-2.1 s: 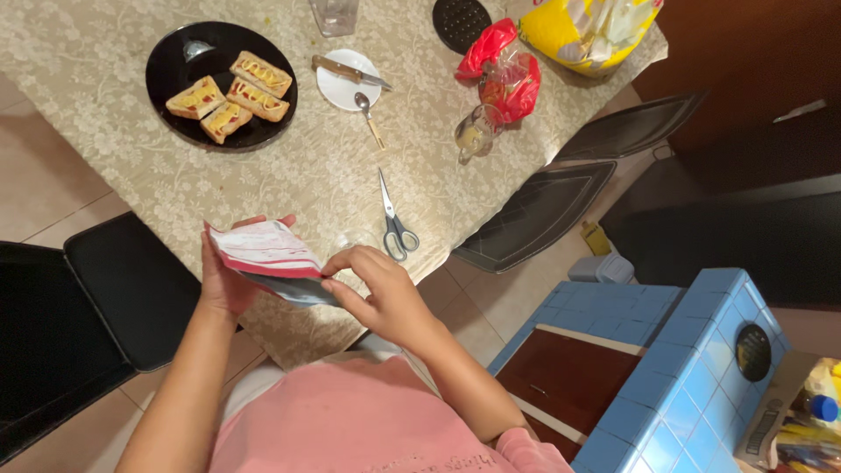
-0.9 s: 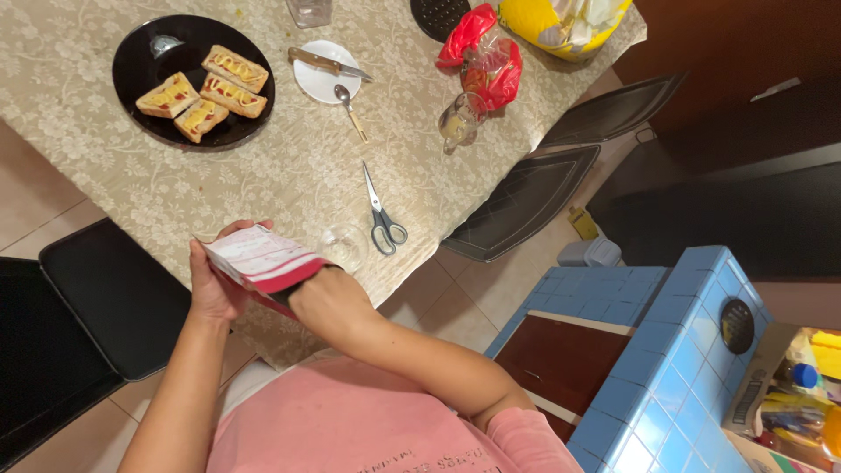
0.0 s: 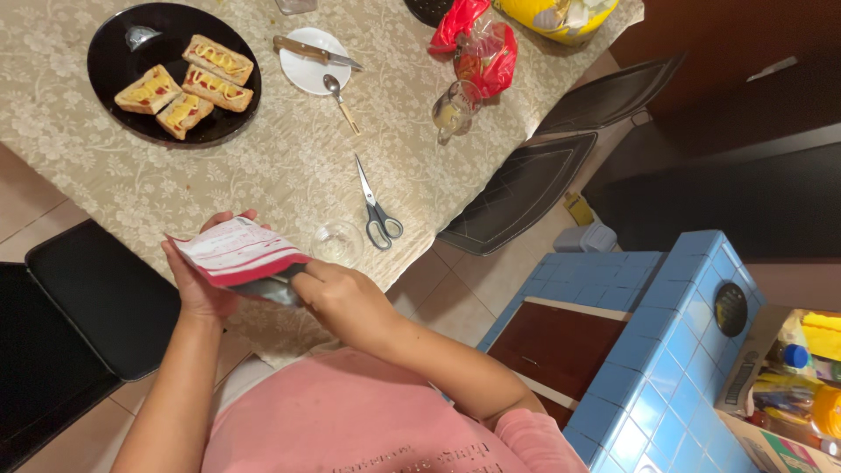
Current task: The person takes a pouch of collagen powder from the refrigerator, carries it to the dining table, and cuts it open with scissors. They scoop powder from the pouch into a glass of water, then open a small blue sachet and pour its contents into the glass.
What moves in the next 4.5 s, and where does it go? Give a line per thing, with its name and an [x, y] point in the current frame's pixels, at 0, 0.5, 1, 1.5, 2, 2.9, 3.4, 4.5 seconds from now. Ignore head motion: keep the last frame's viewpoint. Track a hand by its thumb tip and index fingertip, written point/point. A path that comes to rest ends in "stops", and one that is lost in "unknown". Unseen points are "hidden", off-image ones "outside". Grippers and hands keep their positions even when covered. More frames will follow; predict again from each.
red and white collagen pouch: [240, 258] [248, 253] [255, 234] [243, 238] [251, 242] [206, 246] [203, 245] [266, 255]
white plastic scoop: hidden hidden [326, 245] [310, 247] [306, 248] [359, 256] [350, 257] hidden
left hand: [153, 244]/[229, 216] [173, 226]/[237, 217] [202, 197]/[218, 213] [182, 218]/[227, 226] [185, 219]/[232, 228] [131, 238]/[180, 234] [124, 238]/[179, 229] [204, 222]/[240, 233]
right hand: [310, 298]/[305, 291] [307, 288]/[309, 285] [321, 262]/[318, 257] [346, 261]/[346, 257] [346, 265]/[346, 261] [387, 269]/[389, 261] [383, 280]/[374, 266] [328, 273]/[324, 263]

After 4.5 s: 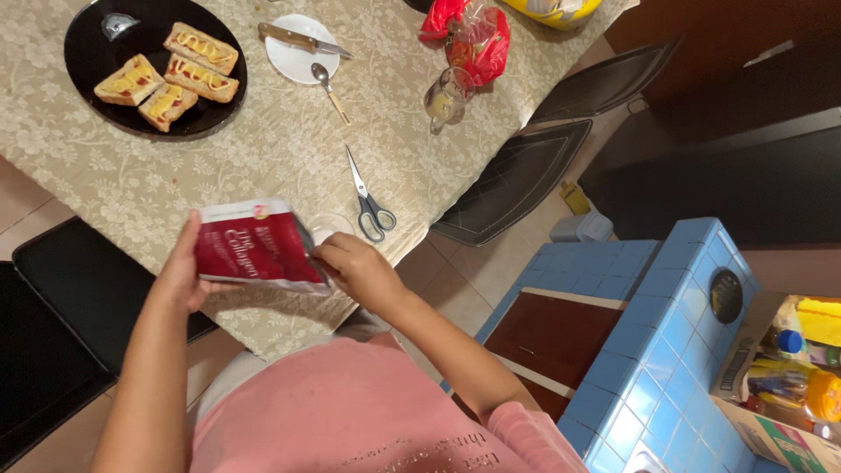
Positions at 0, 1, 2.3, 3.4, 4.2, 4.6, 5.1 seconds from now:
red and white collagen pouch: [256, 247] [241, 242] [229, 258] [234, 230] [234, 240] [208, 242] [202, 241]
white plastic scoop: hidden [314, 262] [280, 279] [318, 247] [343, 233] [346, 249] [346, 252]
left hand: [190, 213]/[229, 225] [174, 211]/[208, 226] [145, 216]/[231, 214] [166, 197]/[196, 217] [170, 223]/[203, 233] [137, 232]/[185, 235] [130, 235]/[182, 232]
right hand: [318, 264]/[314, 254] [325, 266]/[325, 261] [310, 303]/[290, 282] [349, 253]/[346, 249] [383, 249]/[383, 244] [379, 274]/[370, 263] [376, 269]/[367, 261]

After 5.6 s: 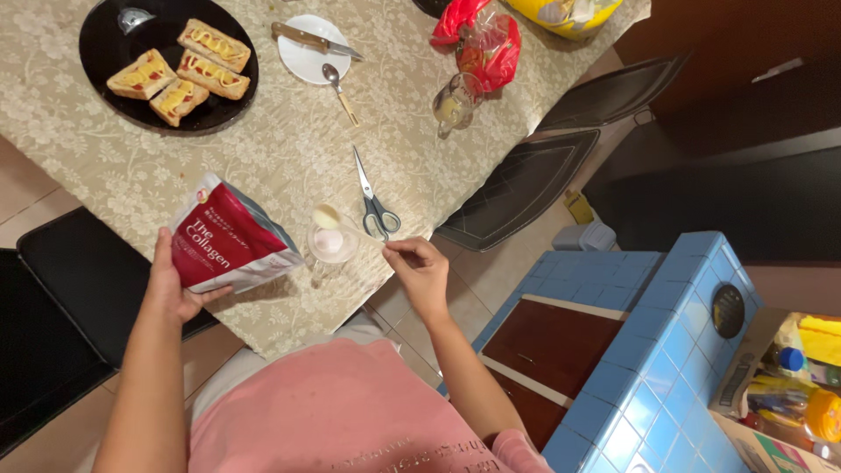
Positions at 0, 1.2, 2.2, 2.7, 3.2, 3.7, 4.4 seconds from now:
red and white collagen pouch: [227, 240] [251, 279] [263, 325] [359, 340] [523, 413] [601, 380] [693, 199]
left hand: [159, 230]/[204, 232] [171, 267]/[174, 238] [246, 313]/[239, 294] [344, 323]/[348, 313] [497, 388]/[516, 385] [594, 364]/[605, 364] [687, 192]/[688, 192]
right hand: [385, 251]/[387, 247] [298, 276]/[302, 230] [288, 307]/[290, 297] [380, 329]/[391, 326] [548, 422]/[554, 421] [614, 386]/[617, 384] [715, 199]/[720, 200]

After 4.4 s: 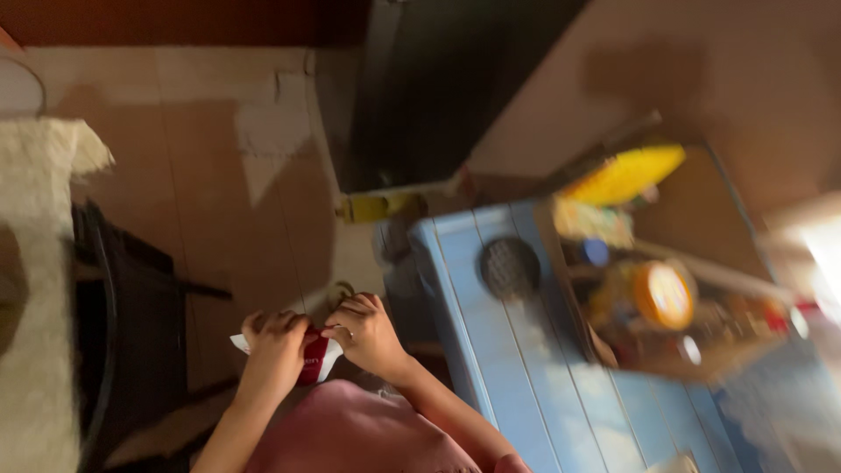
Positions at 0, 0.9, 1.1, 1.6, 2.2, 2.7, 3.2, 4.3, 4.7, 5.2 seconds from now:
red and white collagen pouch: [310, 357] outside outside outside outside outside outside outside [369, 62] hidden
dark lower refrigerator door: [344, 105] [344, 105] [344, 105] [344, 105] [382, 115] [367, 85] [254, 48] stops
left hand: [305, 334]/[308, 329] outside outside outside outside outside outside outside [372, 46]/[372, 56] [431, 82]/[436, 87]
right hand: [325, 332]/[331, 326] outside outside outside outside outside outside outside [299, 35]/[305, 37] [322, 74]/[326, 75]

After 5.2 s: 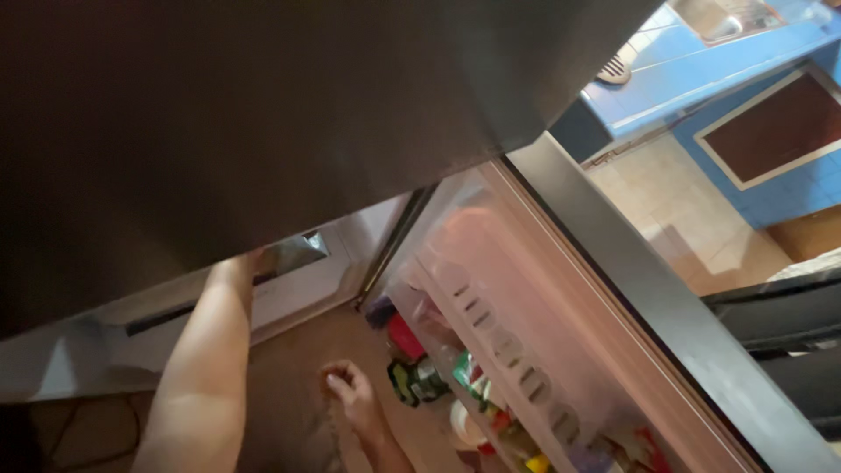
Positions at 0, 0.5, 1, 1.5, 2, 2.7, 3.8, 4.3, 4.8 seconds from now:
dark lower refrigerator door: [559, 328] [559, 328] [559, 328] outside outside outside [621, 247] hidden hidden
left hand: [236, 196]/[239, 190] [228, 191]/[230, 182] [275, 379]/[281, 351] outside outside outside [742, 346]/[741, 336] [817, 158]/outside [702, 29]/outside
right hand: [331, 378]/[324, 372] [334, 418]/[330, 405] [337, 381]/[346, 333] outside outside outside [756, 385]/[750, 393] [787, 161]/[752, 154] [799, 18]/[771, 28]

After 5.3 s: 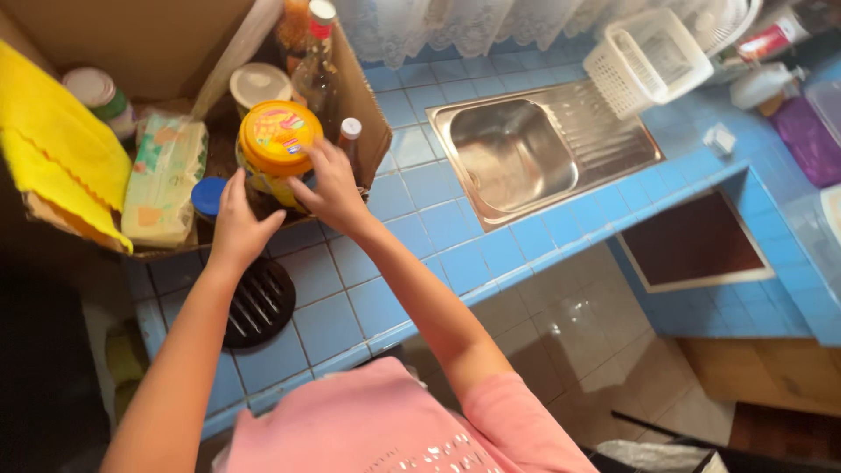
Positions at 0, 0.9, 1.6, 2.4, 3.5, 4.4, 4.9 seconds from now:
orange jar lid: [280, 135] [261, 133] [338, 256] [262, 126] [297, 125] hidden hidden
small blue sachet: hidden hidden hidden hidden [414, 247] [701, 293] [801, 252]
left hand: [282, 214]/[239, 169] [312, 188]/[231, 149] [284, 142]/[285, 134] [196, 197]/[189, 188] [402, 239]/[402, 229] [692, 285]/[688, 284] [787, 270]/[813, 238]
right hand: [291, 180]/[302, 147] [268, 174]/[248, 94] [338, 287]/[326, 230] [252, 165]/[241, 94] [423, 234]/[419, 234] [718, 281]/[714, 283] [806, 248]/[800, 251]

